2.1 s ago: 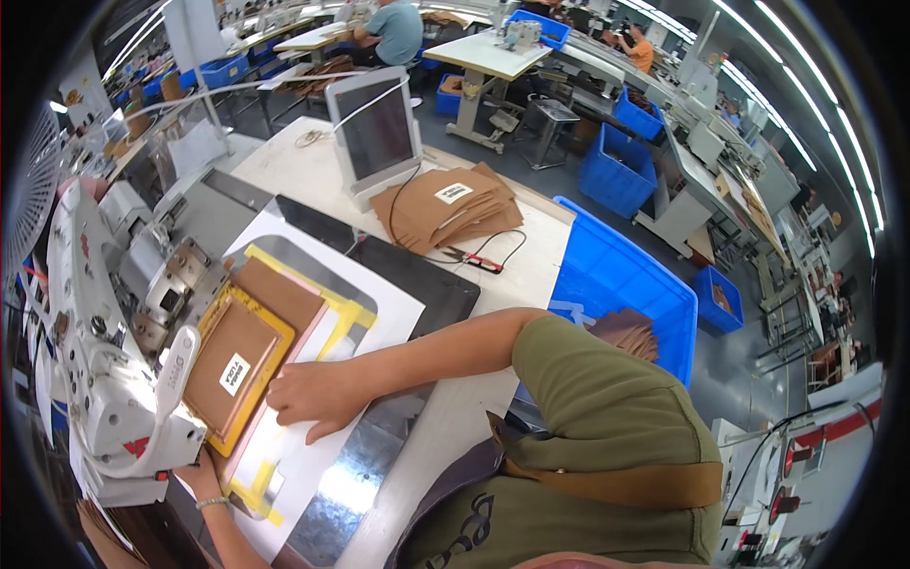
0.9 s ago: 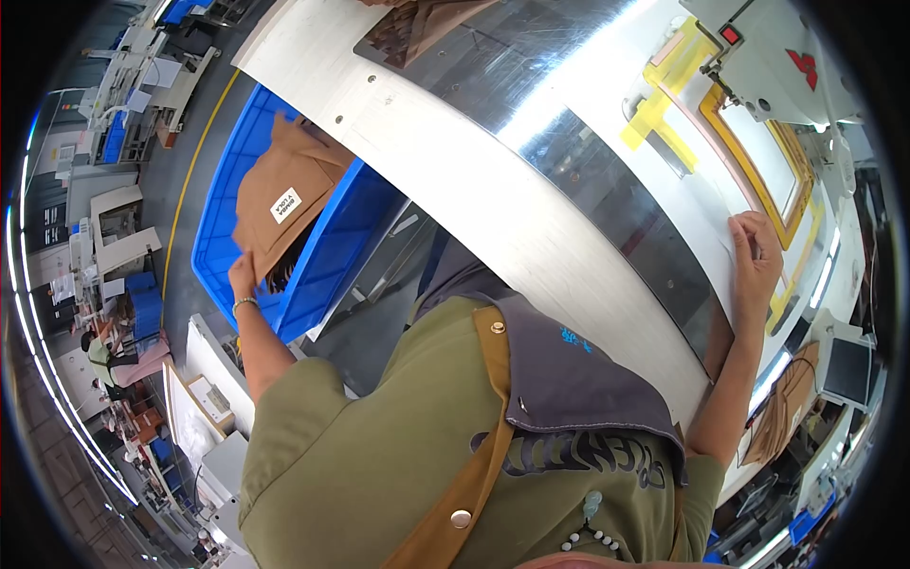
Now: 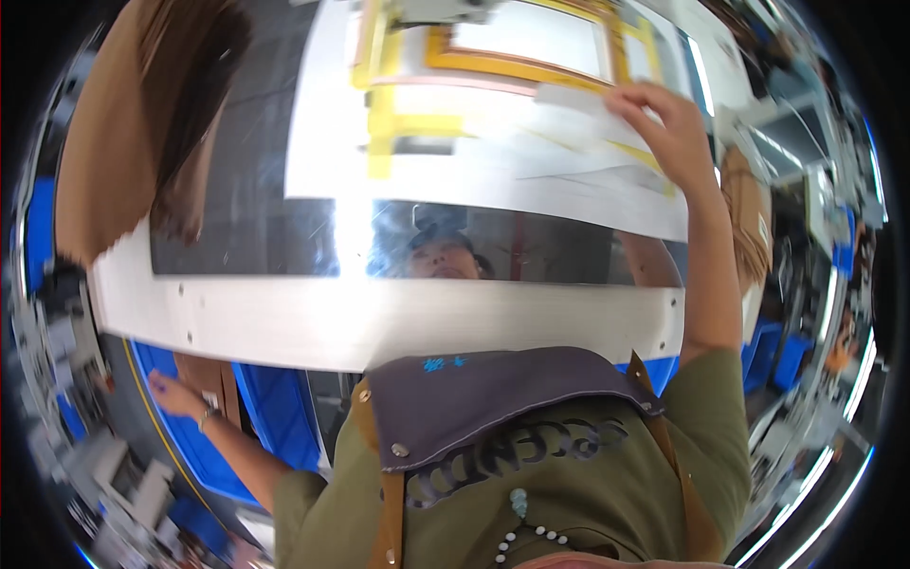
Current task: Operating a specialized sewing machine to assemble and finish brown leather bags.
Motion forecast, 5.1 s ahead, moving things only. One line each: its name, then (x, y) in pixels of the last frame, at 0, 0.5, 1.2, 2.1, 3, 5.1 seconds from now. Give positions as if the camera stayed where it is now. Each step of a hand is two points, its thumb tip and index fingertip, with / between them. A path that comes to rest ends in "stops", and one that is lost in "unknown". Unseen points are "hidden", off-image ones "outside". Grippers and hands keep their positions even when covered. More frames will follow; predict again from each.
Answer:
large brown bag panel: hidden hidden hidden hidden (95, 134) (263, 105)
left hand: (150, 365)/(149, 366) (356, 147)/(363, 94) (432, 123)/(419, 64) (432, 113)/(419, 60) (237, 19)/(213, 3) (212, 224)/(210, 210)
right hand: (613, 104)/(611, 98) (537, 49)/(532, 51) (541, 53)/(539, 50) (593, 78)/(591, 79) (604, 68)/(589, 52) (397, 102)/(387, 92)

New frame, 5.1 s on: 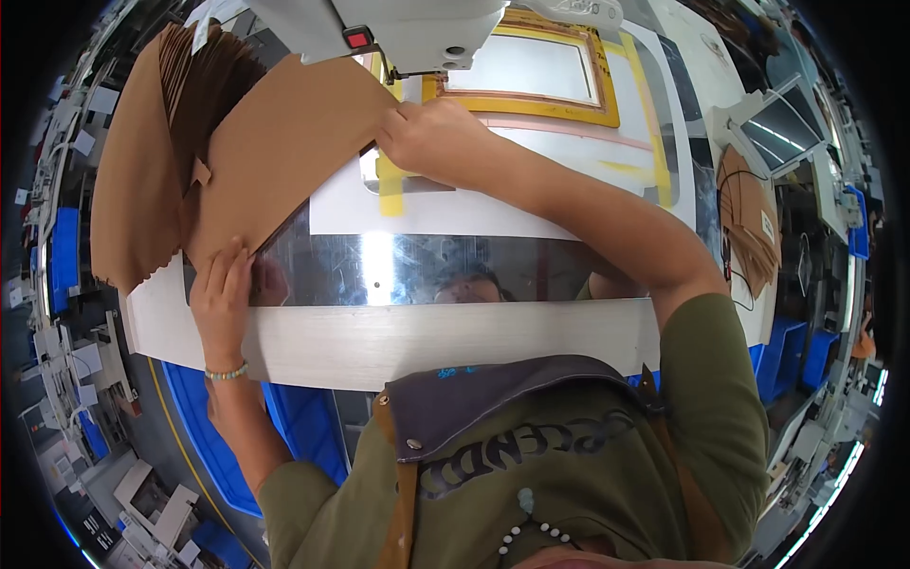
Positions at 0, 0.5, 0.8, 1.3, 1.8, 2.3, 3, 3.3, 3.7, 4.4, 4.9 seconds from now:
large brown bag panel: (284, 149) (331, 119) (489, 70) (515, 74) (529, 78) stops
brown pocket piece with white label: (756, 211) (756, 211) (756, 211) (756, 211) (756, 211) (756, 211) (756, 211) (756, 211) (764, 219) (722, 170) (703, 165)
left hand: (243, 258)/(242, 246) (235, 229)/(248, 195) (330, 129)/(346, 106) (352, 141)/(372, 119) (370, 153)/(383, 112) (355, 148)/(369, 113) (377, 162)/(397, 134) unknown
right hand: (406, 143)/(396, 135) (480, 134)/(480, 132) (619, 147)/(617, 138) (646, 148)/(642, 136) (628, 166)/(634, 134) (630, 165)/(633, 133) (624, 162)/(630, 135) (760, 186)/(761, 172) (778, 222)/(778, 228) (673, 152)/(672, 123) (636, 173)/(634, 132)

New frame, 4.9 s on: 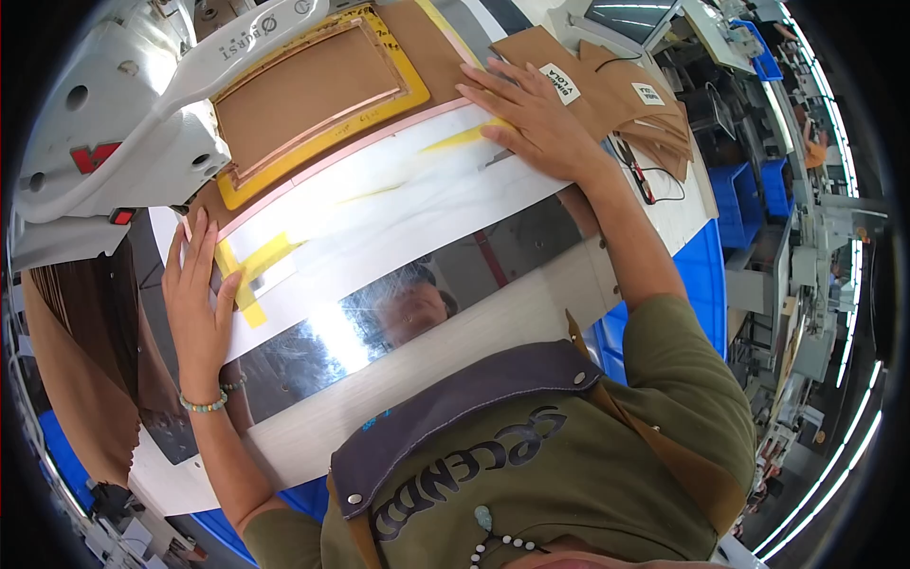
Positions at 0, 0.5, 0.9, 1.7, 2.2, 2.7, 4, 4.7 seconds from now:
brown pocket piece with white label: (555, 81) (546, 69) (557, 70) (293, 116) (290, 118) (288, 126) (288, 114) (289, 111)
left hand: (231, 269)/(212, 221) (226, 271)/(208, 225) outside (194, 227)/(191, 202) (228, 156)/(237, 117) (226, 153)/(233, 122) (209, 151)/(204, 108) (192, 172)/(195, 146)
right hand: (481, 131)/(462, 87) (524, 83)/(525, 55) (567, 63)/(574, 66) (288, 101)/(287, 106) (288, 104)/(284, 113) (279, 126)/(264, 133) (285, 157)/(249, 170) (261, 133)/(237, 137)

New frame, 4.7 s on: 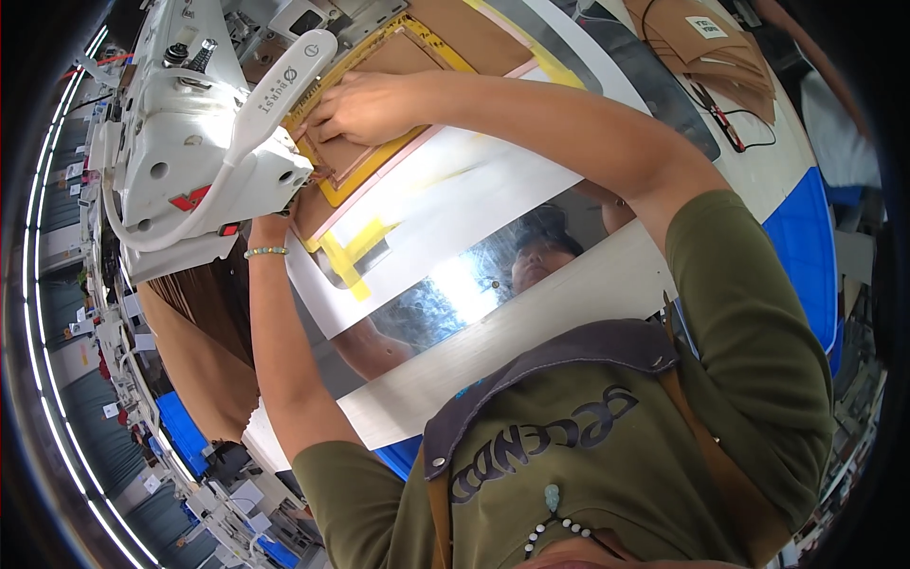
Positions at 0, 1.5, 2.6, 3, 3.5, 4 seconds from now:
large brown bag panel: (391, 102) (421, 162) (403, 172) (383, 191) (357, 211) (340, 229)
brown pocket piece with white label: (367, 111) (402, 178) (352, 211) (328, 237) (306, 261) (288, 285)
left hand: (293, 177)/(291, 156) (375, 217)/(377, 177) (407, 203)/(389, 170) (403, 203)/(387, 171) (386, 207)/(370, 176) (367, 211)/(353, 184)
right hand: (345, 136)/(326, 142) (476, 115)/(451, 93) (454, 132)/(427, 110) (426, 153)/(402, 131) (398, 176)/(380, 156) (391, 187)/(378, 171)

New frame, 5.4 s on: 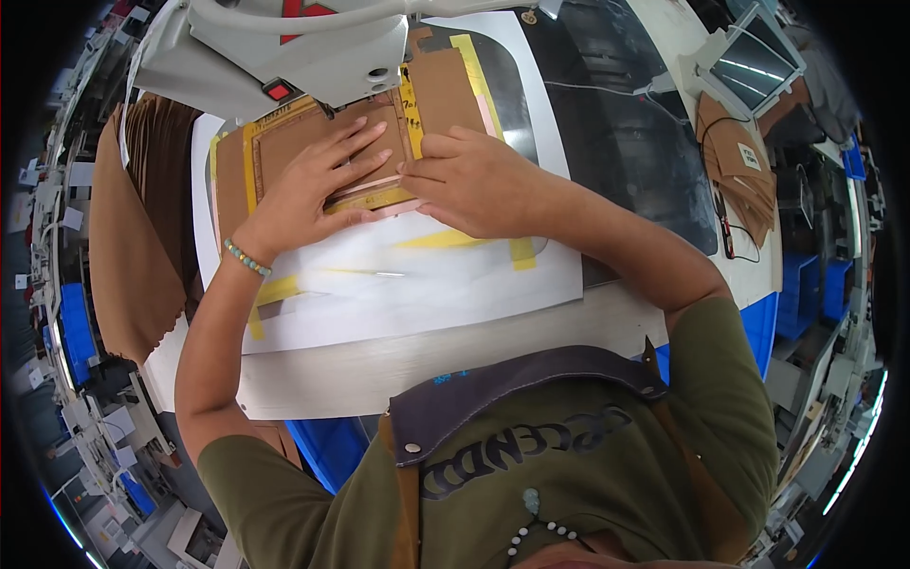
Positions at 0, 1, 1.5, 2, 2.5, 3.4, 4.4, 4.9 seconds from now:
large brown bag panel: (344, 147) (346, 92) (352, 100) (357, 105) (443, 81) (234, 289) (275, 433) (268, 473)
brown pocket piece with white label: (327, 154) (336, 101) (353, 105) (353, 105) (353, 105) (222, 311) (280, 442) (273, 468)
left hand: (371, 217)/(387, 154) (371, 153)/(372, 101) (250, 133)/(241, 124) (240, 128)/(223, 124) (315, 83)/(298, 68) (162, 318)/(146, 313) (267, 443)/(252, 451) (214, 375)/(196, 367)
right hand: (420, 211)/(416, 190) (428, 159)/(416, 129) (416, 358)/(357, 355) (533, 304)/(498, 281) (487, 204)/(486, 173) (501, 167)/(499, 147) (502, 168)/(492, 142) (519, 150)/(485, 120)

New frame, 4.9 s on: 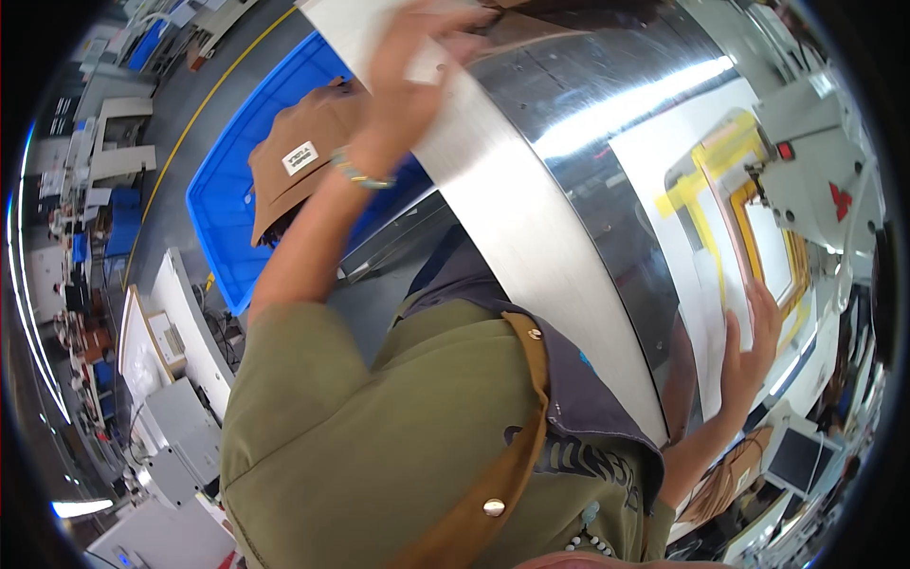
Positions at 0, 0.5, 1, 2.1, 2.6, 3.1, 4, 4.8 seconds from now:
left hand: (460, 54)/(470, 30) (685, 302)/(712, 279) (685, 273)/(705, 268) (677, 206)/(711, 189) (678, 231)/(708, 187) (687, 220)/(714, 186) (688, 207)/(715, 182) (689, 208)/(713, 181)
right hand: (734, 314)/(750, 284) (702, 333)/(718, 299) (707, 311)/(725, 296) (767, 249)/(763, 246) (748, 232)/(745, 227) (753, 231)/(754, 234) (764, 297)/(766, 288) (782, 281)/(775, 289)

